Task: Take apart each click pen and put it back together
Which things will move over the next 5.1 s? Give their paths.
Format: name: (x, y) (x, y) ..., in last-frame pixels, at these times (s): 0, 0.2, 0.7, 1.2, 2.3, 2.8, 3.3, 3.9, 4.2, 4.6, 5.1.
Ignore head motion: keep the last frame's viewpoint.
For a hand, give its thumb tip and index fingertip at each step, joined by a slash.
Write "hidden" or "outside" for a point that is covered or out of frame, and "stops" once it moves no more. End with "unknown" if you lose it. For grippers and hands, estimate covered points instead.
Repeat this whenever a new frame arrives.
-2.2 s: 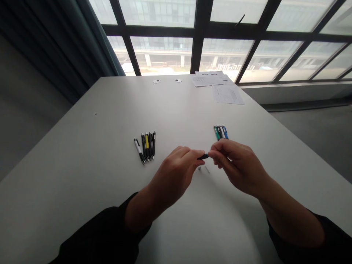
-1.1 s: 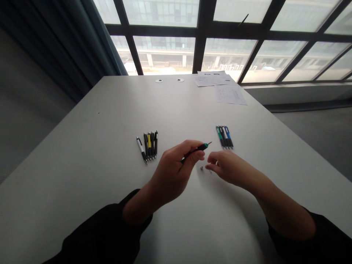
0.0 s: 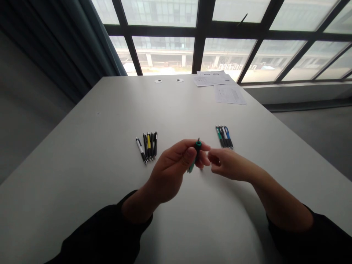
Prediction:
green click pen with black grip: (195, 156) (202, 156) (204, 167) (202, 166) (199, 153) (198, 158) (194, 160) (190, 161) (192, 162) (191, 161) (189, 160)
small pen spring: (222, 165) (225, 163) (231, 161) (226, 161) (208, 143) (216, 153) hidden hidden hidden hidden hidden
silver cone pen tip: hidden hidden hidden hidden hidden (221, 151) (214, 156) (211, 157) (215, 159) (222, 162) (218, 163)
left hand: (196, 149)/(207, 151) (208, 158)/(214, 156) (219, 171)/(219, 166) (218, 170)/(219, 164) (203, 152)/(209, 144) (209, 161)/(212, 155) (207, 162)/(212, 156) (203, 162)/(212, 157) (202, 165)/(217, 162) (202, 165)/(213, 159) (201, 165)/(212, 161)
right hand: (215, 167)/(212, 167) (225, 160)/(229, 158) (240, 161)/(258, 160) (231, 165)/(243, 163) (202, 162)/(203, 166) (222, 158)/(224, 148) (217, 161)/(216, 155) (215, 161)/(213, 159) (217, 157)/(214, 159) (213, 169)/(218, 166) (213, 170)/(219, 176)

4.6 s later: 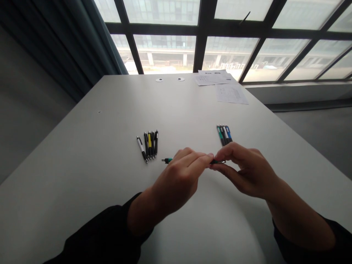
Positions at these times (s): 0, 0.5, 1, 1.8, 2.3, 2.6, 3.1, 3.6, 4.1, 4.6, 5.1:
green click pen with black grip: (193, 161) (191, 160) (188, 157) (184, 152) (182, 145) (198, 146) (196, 164) (194, 155) (192, 149) (214, 136) (217, 135)
left hand: (204, 164)/(215, 158) (203, 165)/(213, 160) (202, 163)/(211, 161) (203, 168)/(207, 163) (200, 165)/(207, 164) (198, 161)/(200, 124) (197, 171)/(206, 137) (195, 163)/(198, 125) (195, 152)/(189, 122) (201, 164)/(199, 151) (211, 196)/(209, 194)
right hand: (214, 168)/(219, 165) (215, 170)/(220, 176) (215, 162)/(220, 174) (208, 167)/(213, 175) (206, 162)/(211, 183) (197, 178)/(200, 193) (191, 198)/(200, 208) (193, 190)/(203, 200) (193, 182)/(202, 191) (217, 147)/(220, 153) (219, 146)/(223, 153)

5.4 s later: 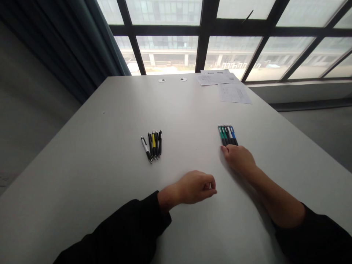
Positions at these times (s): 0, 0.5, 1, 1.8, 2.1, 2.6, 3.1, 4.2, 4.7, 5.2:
black click pen: (161, 144) (161, 144) (161, 144) (174, 146) (199, 156) (206, 144) (204, 132) (204, 137) stops
left hand: (216, 194)/(213, 192) (215, 192)/(213, 191) (212, 187)/(210, 186) (171, 151)/(169, 151) (189, 161)/(187, 161) (183, 150)/(188, 143) (167, 135)/(169, 130) (169, 135)/(170, 142) (169, 135)/(169, 148) (170, 136)/(169, 152)
right hand: (223, 146)/(227, 155) (223, 146)/(227, 154) (222, 147)/(226, 156) (220, 148)/(226, 157) (211, 154)/(212, 151) (235, 150)/(237, 140) (238, 134)/(241, 127) (239, 135)/(236, 143) (240, 132)/(239, 148) (241, 131)/(239, 151)

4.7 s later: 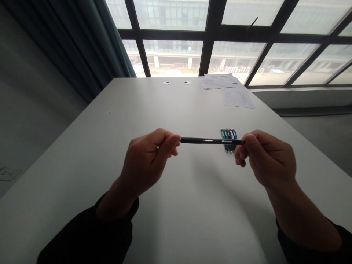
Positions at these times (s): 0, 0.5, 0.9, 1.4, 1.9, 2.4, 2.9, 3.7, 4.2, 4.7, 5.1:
black click pen: (211, 141) (212, 142) (211, 142) (211, 143) (210, 145) (200, 146) (191, 158) (196, 169) (187, 162) stops
silver cone pen tip: (180, 140) (180, 141) (180, 141) (180, 143) (180, 145) (171, 138) (182, 128) (200, 143) (202, 150) (205, 156) (207, 161)
left hand: (176, 138)/(175, 150) (177, 138)/(175, 154) (178, 137)/(174, 156) (179, 137)/(172, 162) (179, 138)/(169, 166) (169, 129)/(169, 151) (190, 141)/(192, 133) (201, 154)/(209, 147) (205, 168)/(212, 163) (204, 166)/(204, 163) (202, 167)/(202, 163)
right hand: (245, 137)/(243, 153) (246, 136)/(244, 156) (246, 136)/(245, 158) (246, 136)/(246, 160) (245, 139)/(246, 162) (230, 149)/(232, 173) (190, 205)/(210, 196) (190, 201)/(192, 197) (212, 161)/(213, 173) (208, 162)/(209, 178) (206, 166)/(203, 162)

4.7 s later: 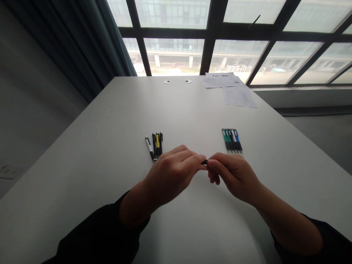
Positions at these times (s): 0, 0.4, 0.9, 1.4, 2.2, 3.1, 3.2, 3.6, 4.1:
silver cone pen tip: (206, 156) (208, 161) (208, 160) (210, 158) (214, 155) (212, 163) (212, 164) stops
small pen spring: hidden hidden hidden hidden (204, 158) (205, 159) (205, 160) (222, 155) hidden
left hand: (205, 166)/(205, 163) (203, 166)/(203, 162) (203, 165)/(204, 161) (203, 165)/(206, 158) (200, 162)/(200, 164) (200, 164)/(199, 166) stops
right hand: (209, 162)/(210, 178) (207, 165)/(204, 162) (210, 162)/(210, 163) (209, 165)/(208, 157) (212, 160)/(211, 156) (207, 167)/(204, 161) (208, 168)/(205, 163) (220, 153)/(223, 157) (219, 171)/(223, 176)

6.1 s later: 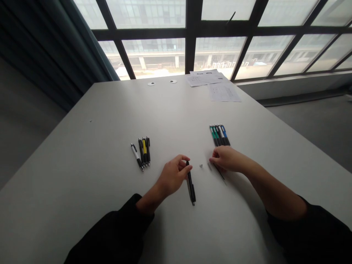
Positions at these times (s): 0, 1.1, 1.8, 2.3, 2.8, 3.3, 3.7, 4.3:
black click pen: (190, 184) (196, 184) (196, 184) (196, 184) (189, 182) (190, 170) (191, 177) (192, 176)
thin ink refill: (219, 172) (219, 170) (219, 170) (219, 170) (221, 168) (229, 171) (224, 143) (210, 158)
left hand: (193, 166)/(191, 163) (183, 162)/(170, 166) (183, 164)/(171, 166) (189, 165)/(177, 170) (194, 174)/(188, 175) (188, 161)/(189, 163) (191, 176)/(194, 177) (193, 177)/(197, 177)
right hand: (209, 161)/(215, 165) (221, 160)/(227, 166) (220, 162)/(226, 167) (220, 163)/(226, 169) (224, 174)/(227, 179) (235, 184)/(241, 185) (213, 158)/(218, 157) (205, 169)/(205, 169)

